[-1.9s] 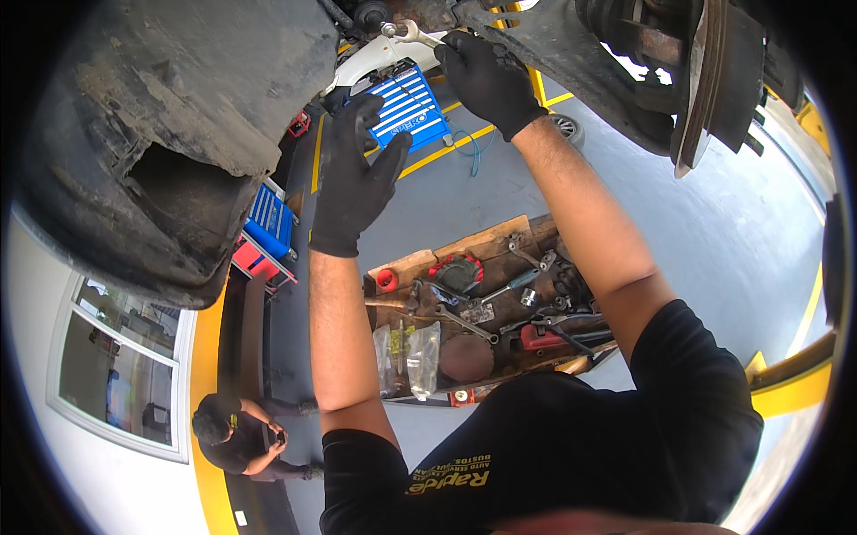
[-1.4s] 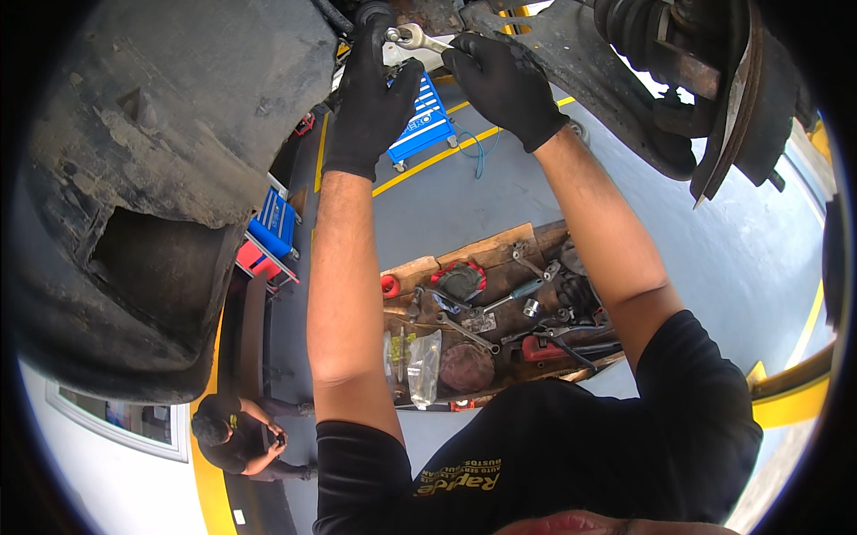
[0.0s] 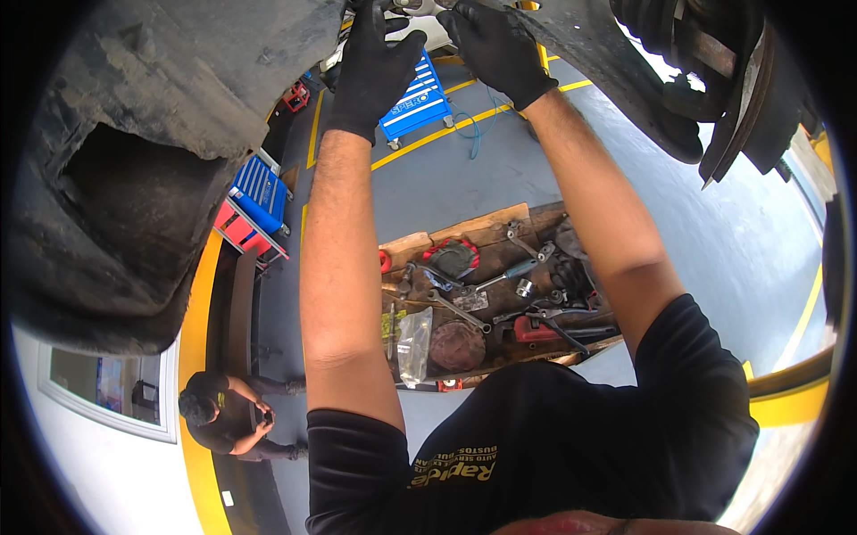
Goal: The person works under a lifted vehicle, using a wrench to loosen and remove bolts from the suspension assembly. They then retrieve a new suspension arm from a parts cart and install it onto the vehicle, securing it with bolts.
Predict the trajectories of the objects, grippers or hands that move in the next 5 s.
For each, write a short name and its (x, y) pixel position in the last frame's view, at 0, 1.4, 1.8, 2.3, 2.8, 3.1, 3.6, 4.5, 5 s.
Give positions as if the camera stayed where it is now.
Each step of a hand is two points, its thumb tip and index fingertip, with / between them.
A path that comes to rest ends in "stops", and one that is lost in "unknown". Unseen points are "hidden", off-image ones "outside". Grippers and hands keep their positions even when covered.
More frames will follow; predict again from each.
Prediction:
small silver combination wrench: (442, 13) (448, 286) hidden hidden hidden hidden hidden hidden hidden
large silver combination wrench: (461, 312) (461, 312) (456, 309) (470, 300) (489, 53) (479, 38) (472, 33) (462, 40) (430, 60)
left hand: (421, 28)/outside (474, 309)/(482, 309) (401, 321)/(407, 325) (422, 320)/(404, 312) (467, 361)/(461, 354) stops
right hand: (446, 20)/(455, 9) (451, 286)/(447, 279) (468, 317)/(466, 305) (468, 307)/(465, 300) (491, 84)/(494, 74) (491, 61)/(495, 49) (486, 50)/(487, 35) (472, 62)/(471, 55) (413, 77)/(405, 93)

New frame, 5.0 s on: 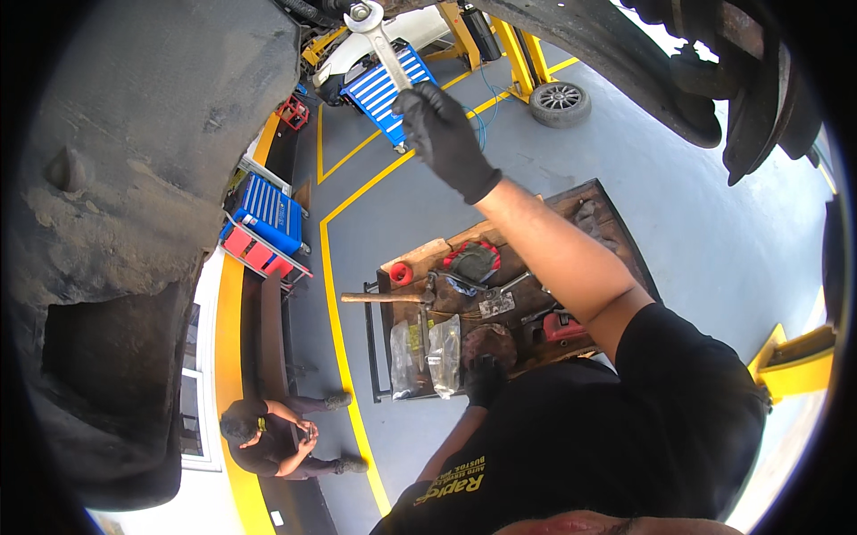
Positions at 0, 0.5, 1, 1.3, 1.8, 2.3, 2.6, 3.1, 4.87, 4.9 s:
large silver combination wrench: (398, 78) (413, 97) (436, 44) (436, 48) (364, 93) (443, 69) (433, 45) (331, 102) (446, 273) (449, 283)
right hand: (394, 91)/(390, 109) (419, 116)/(405, 114) (447, 60)/(448, 53) (449, 63)/(447, 58) (360, 99)/(350, 104) (448, 83)/(437, 79) (441, 58)/(440, 53) (331, 100)/(317, 105) (437, 270)/(441, 260) (442, 284)/(444, 276)

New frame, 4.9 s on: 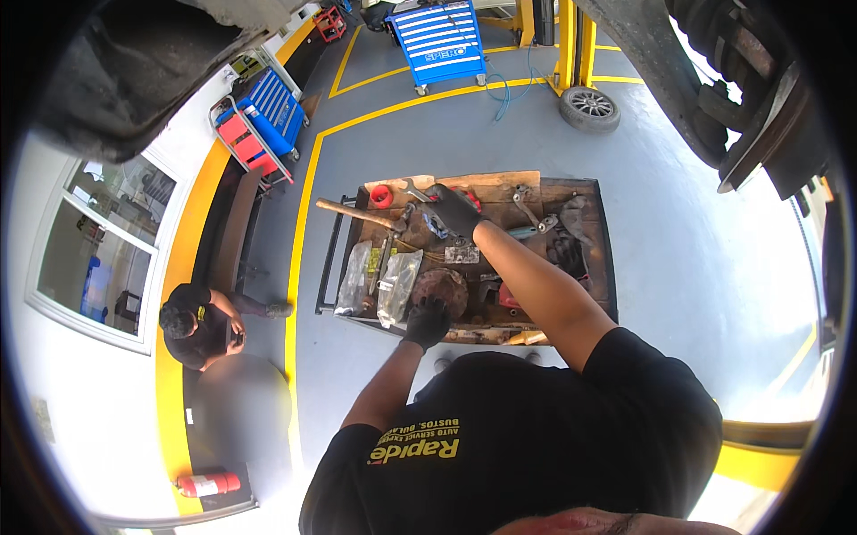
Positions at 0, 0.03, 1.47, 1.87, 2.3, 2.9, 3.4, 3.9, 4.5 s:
left hand: (445, 313)/(442, 304) (444, 314)/(441, 303) (275, 374)/(278, 382) (266, 268)/(266, 276) (292, 146)/(290, 148) (351, 120)/(348, 125) (415, 28)/(415, 32) (413, 29)/(414, 29) (412, 37)/(413, 40)
right hand: (421, 194)/(428, 187) (421, 209)/(425, 203) (371, 223)/(382, 217) (302, 194)/(309, 192) (378, 185)/(378, 191) (425, 105)/(426, 109) (449, 85)/(451, 89) (473, 41)/(476, 43) (461, 26)/(471, 20)

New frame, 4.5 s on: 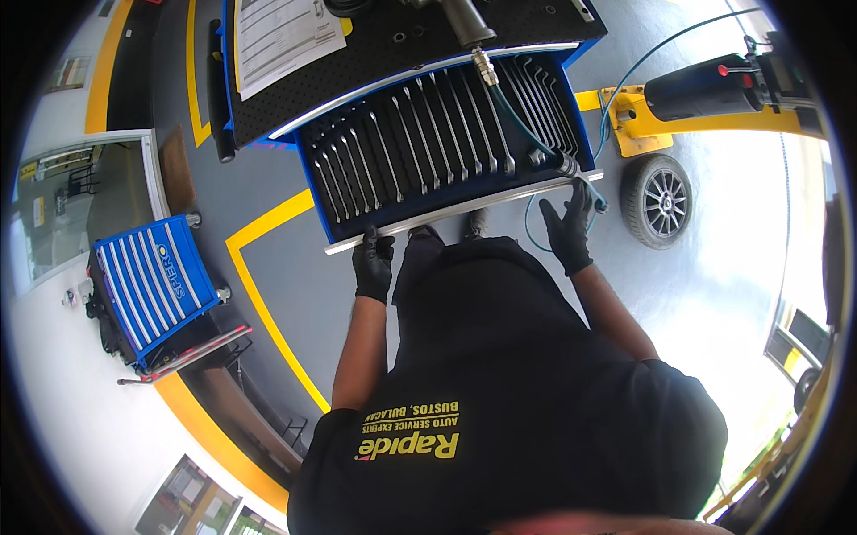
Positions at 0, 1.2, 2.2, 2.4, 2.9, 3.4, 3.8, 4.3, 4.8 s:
shiny medium combination wrench: (386, 156) (364, 181) (514, 335) (436, 403) (313, 390) (359, 472) (376, 509) outside outside
blue tool cabinet drawer with silver handle: (465, 207) (484, 209) (446, 168) stops
left hand: (369, 227)/(375, 230) (362, 240)/(364, 242) (411, 228)/(419, 224) (441, 282)/(446, 270) (401, 370)/(403, 363) (430, 479)/(437, 473) outside/(425, 533) outside outside
right hand: (543, 206)/(577, 180) (515, 228)/(514, 212) (503, 351)/(506, 342) (424, 403)/(425, 399) (308, 387)/(309, 387) (359, 476)/(360, 473) (377, 513)/(378, 511) outside outside

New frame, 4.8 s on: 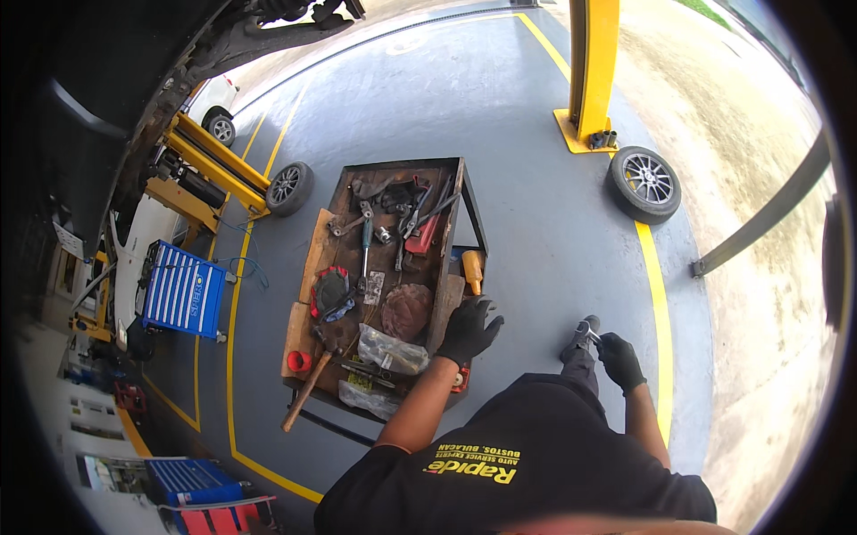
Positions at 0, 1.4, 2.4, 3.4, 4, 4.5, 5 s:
shiny medium combination wrench: (599, 340) (188, 115) (197, 139) (192, 94) (204, 121) (197, 105) (167, 153)
left hand: (499, 320)/(490, 305) (438, 276)/(438, 286) (434, 293)/(434, 301) stops
right hand: (602, 344)/(599, 340) (195, 115)/(189, 120) (186, 133)/(181, 142) (193, 93)/(190, 100) (197, 120)/(193, 130) (193, 103)/(189, 116) (161, 129)/(158, 137)

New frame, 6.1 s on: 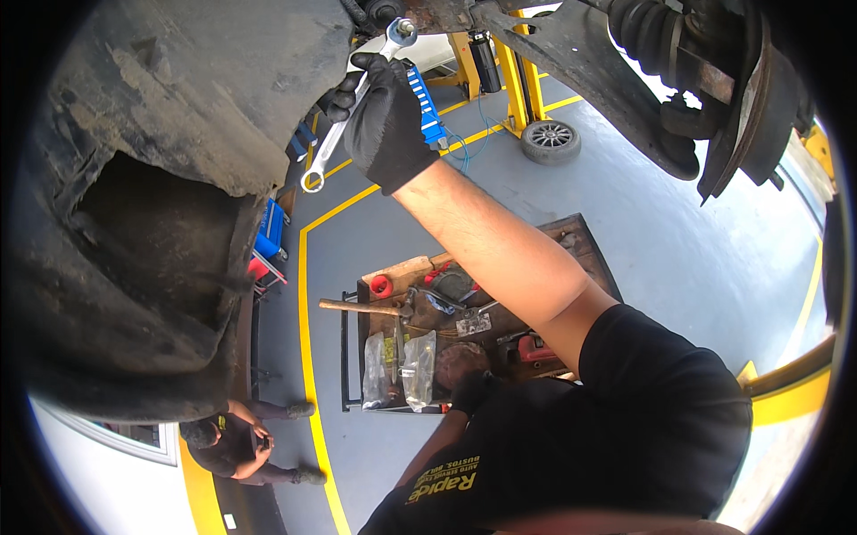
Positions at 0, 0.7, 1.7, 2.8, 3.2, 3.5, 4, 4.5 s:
shiny medium combination wrench: (356, 100) (465, 44) (449, 56) (447, 49) (445, 53) (436, 55) (450, 72) (446, 48)
left hand: (495, 379)/(488, 380) (498, 368)/(490, 369) (420, 47)/(406, 17) (430, 53)/(410, 18) (420, 46)/(409, 18) (417, 43)/(406, 14) (422, 68)/(403, 17) (417, 46)/(406, 15)
right hand: (378, 58)/(360, 65) (452, 43)/(456, 31) (440, 55)/(434, 59) (438, 55)/(436, 48) (430, 60)/(430, 59) (414, 58)/(412, 61) (438, 69)/(433, 78) (433, 55)/(437, 49)

